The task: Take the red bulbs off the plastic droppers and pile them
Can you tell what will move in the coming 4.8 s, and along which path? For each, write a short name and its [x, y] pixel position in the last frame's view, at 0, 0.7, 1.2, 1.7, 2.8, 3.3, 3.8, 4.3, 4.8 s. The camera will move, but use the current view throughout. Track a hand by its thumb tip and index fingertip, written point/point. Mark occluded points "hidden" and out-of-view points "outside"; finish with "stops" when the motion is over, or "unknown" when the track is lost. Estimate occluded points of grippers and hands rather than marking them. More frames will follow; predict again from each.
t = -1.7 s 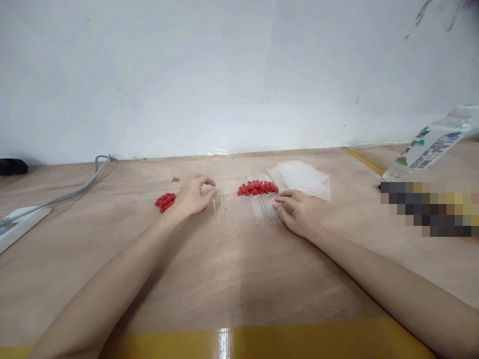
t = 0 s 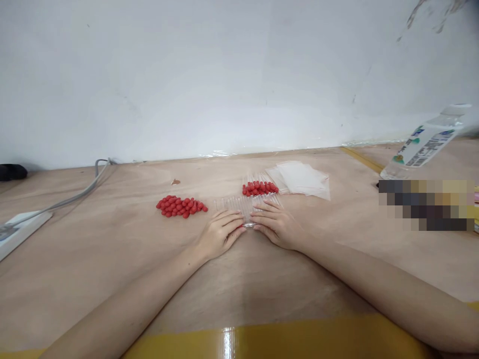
red rubber bulb: [241, 227] [242, 231] [230, 229] [179, 184] hidden hidden hidden hidden hidden
clear dropper tube: [251, 225] [249, 231] [256, 228] [267, 201] hidden hidden hidden hidden hidden
red rubber bulb: hidden hidden hidden hidden hidden hidden [244, 192] [233, 218] [240, 225]
clear dropper tube: hidden hidden hidden hidden hidden hidden hidden [250, 215] [252, 225]
left hand: [244, 230]/[248, 223] [241, 235]/[249, 231] [231, 232]/[238, 229] [182, 187]/[185, 177] [182, 189]/[182, 196] [234, 195]/[230, 195] [245, 187]/[240, 193] [228, 222]/[228, 221] [246, 230]/[247, 218]
right hand: [256, 226]/[249, 222] [257, 235]/[250, 232] [270, 230]/[260, 225] [274, 203]/[269, 202] [258, 219]/[260, 207] [265, 212]/[264, 207] [268, 209]/[266, 206] [263, 218]/[260, 195] [258, 225]/[252, 222]

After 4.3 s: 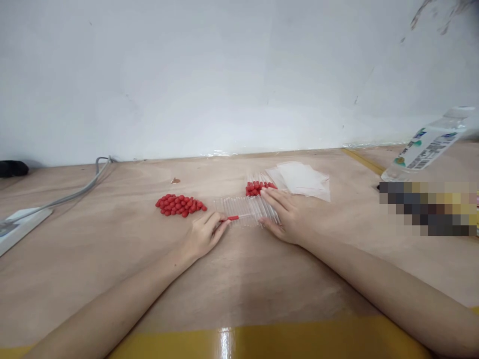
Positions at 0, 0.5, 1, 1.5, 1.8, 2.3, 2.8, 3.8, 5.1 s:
red rubber bulb: [232, 218] [238, 225] [242, 230] [242, 237] [240, 239] [219, 220] [220, 213] [207, 205] hidden
clear dropper tube: [249, 215] [250, 225] [250, 230] [250, 238] [250, 240] [262, 207] [256, 206] hidden hidden
left hand: [227, 222]/[227, 221] [244, 230]/[246, 218] [245, 232]/[249, 228] [242, 240]/[247, 238] [240, 244]/[247, 241] [225, 224]/[220, 226] [228, 218]/[222, 217] [211, 205]/[211, 201] [237, 186]/[236, 186]
right hand: [262, 219]/[260, 195] [257, 226]/[251, 223] [254, 232]/[246, 226] [256, 241]/[250, 237] [260, 244]/[253, 239] [271, 213]/[264, 206] [257, 214]/[257, 208] [255, 223]/[256, 210] [263, 218]/[263, 204]

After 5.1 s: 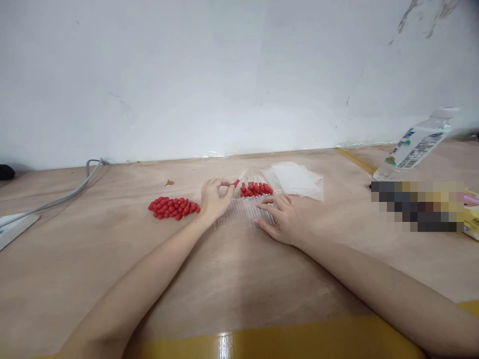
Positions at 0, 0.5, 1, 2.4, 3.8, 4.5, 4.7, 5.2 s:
red rubber bulb: [235, 184] [229, 231] [229, 228] [215, 229] hidden hidden hidden hidden
clear dropper tube: [242, 175] [243, 224] [242, 228] [257, 222] hidden hidden hidden hidden
red rubber bulb: hidden hidden hidden hidden hidden [238, 186] [224, 187] [231, 225]
clear dropper tube: hidden hidden hidden hidden hidden [241, 174] [232, 171] [247, 222]
left hand: [231, 187]/[231, 188] [220, 237]/[226, 233] [230, 237]/[236, 219] [217, 226]/[222, 223] [219, 201]/[219, 202] [235, 186]/[234, 189] [223, 191]/[221, 192] [222, 231]/[224, 228]
right hand: [257, 220]/[258, 206] [252, 231]/[245, 220] [250, 231]/[243, 229] [263, 225]/[256, 221] [252, 222]/[251, 211] [259, 217]/[257, 212] [260, 216]/[257, 211] [252, 229]/[246, 213]

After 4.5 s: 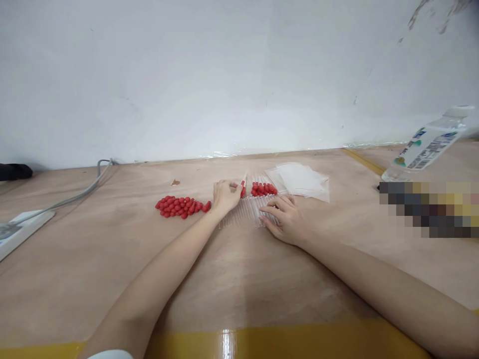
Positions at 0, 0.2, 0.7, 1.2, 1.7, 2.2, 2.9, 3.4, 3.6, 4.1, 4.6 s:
red rubber bulb: [242, 185] [229, 187] [236, 224] [238, 232] [239, 237] [237, 239] [198, 194] hidden hidden hidden hidden
clear dropper tube: [245, 175] [236, 171] [252, 221] [246, 232] [246, 236] [247, 239] [252, 201] hidden hidden hidden hidden
red rubber bulb: hidden [233, 201] [233, 201] [233, 201] [233, 201] [233, 201] [233, 201] [233, 201] [233, 201] [232, 208] [235, 229]
clear dropper tube: hidden [240, 189] [240, 189] [240, 189] [240, 189] [240, 189] [240, 189] [240, 189] [240, 189] [244, 198] [245, 228]
left hand: [240, 186]/[238, 189] [227, 190]/[226, 192] [226, 230]/[229, 228] [240, 236]/[246, 230] [238, 240]/[246, 237] [234, 241]/[241, 238] [203, 198]/[202, 196] [215, 201]/[212, 201] [235, 205]/[228, 200] [230, 213]/[228, 210] [239, 235]/[244, 220]
right hand: [263, 216]/[261, 212] [264, 216]/[261, 211] [256, 229]/[250, 212] [249, 234]/[244, 229] [249, 241]/[243, 238] [259, 241]/[249, 239] [257, 206]/[251, 204] [243, 214]/[248, 212] [238, 221]/[248, 208] [254, 218]/[249, 199] [251, 231]/[244, 225]

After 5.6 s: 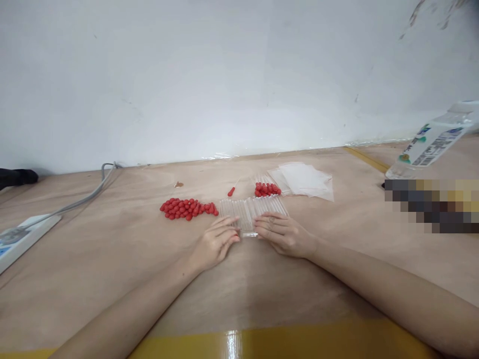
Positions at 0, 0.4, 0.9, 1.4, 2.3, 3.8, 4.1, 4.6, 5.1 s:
red rubber bulb: [237, 234] [204, 196] hidden hidden hidden hidden hidden hidden hidden
clear dropper tube: [251, 235] [257, 200] hidden hidden hidden hidden hidden hidden hidden
red rubber bulb: [231, 191] [231, 191] [231, 191] [231, 191] [232, 210] [240, 239] [239, 238] [204, 198] [191, 200]
clear dropper tube: [239, 181] [239, 181] [239, 181] [239, 181] [248, 206] [248, 239] [248, 238] [260, 207] hidden
left hand: [235, 237]/[241, 237] [205, 201]/[210, 191] [207, 206]/[203, 204] [216, 200]/[212, 200] [229, 210]/[226, 211] [241, 242]/[247, 241] [240, 242]/[246, 240] [203, 204]/[209, 195] [197, 201]/[194, 199]
right hand: [265, 235]/[254, 233] [268, 207]/[260, 201] [254, 210]/[252, 211] [245, 232]/[246, 213] [257, 226]/[256, 199] [256, 240]/[250, 238] [257, 240]/[251, 237] [270, 210]/[263, 206] [249, 207]/[248, 211]

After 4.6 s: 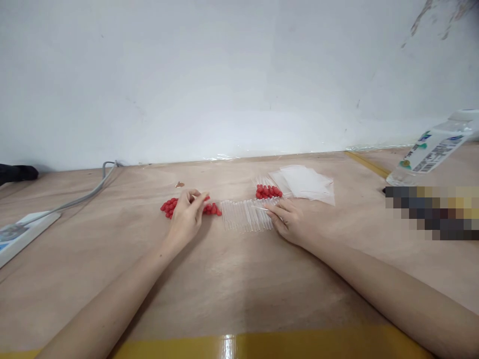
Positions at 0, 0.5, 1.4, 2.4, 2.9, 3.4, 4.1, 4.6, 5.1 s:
red rubber bulb: [206, 198] [193, 200] hidden hidden hidden hidden hidden hidden hidden
red rubber bulb: hidden hidden [261, 193] [263, 198] [258, 226] [254, 235] [260, 235] [306, 196] [293, 201]
clear dropper tube: hidden hidden hidden [251, 192] [244, 228] [247, 235] [249, 235] [225, 202] [225, 210]
left hand: [204, 204]/[210, 196] [198, 201]/[195, 200] [234, 233]/[232, 228] [231, 228]/[237, 209] [241, 231]/[244, 227] [243, 237]/[248, 236] [242, 238]/[247, 237] [217, 213]/[225, 201] [223, 216]/[228, 216]
right hand: [272, 212]/[264, 208] [250, 209]/[249, 212] [254, 198]/[258, 196] [272, 200]/[269, 199] [262, 231]/[257, 223] [255, 236]/[250, 234] [260, 236]/[254, 233] [294, 196]/[294, 192] [288, 201]/[286, 202]

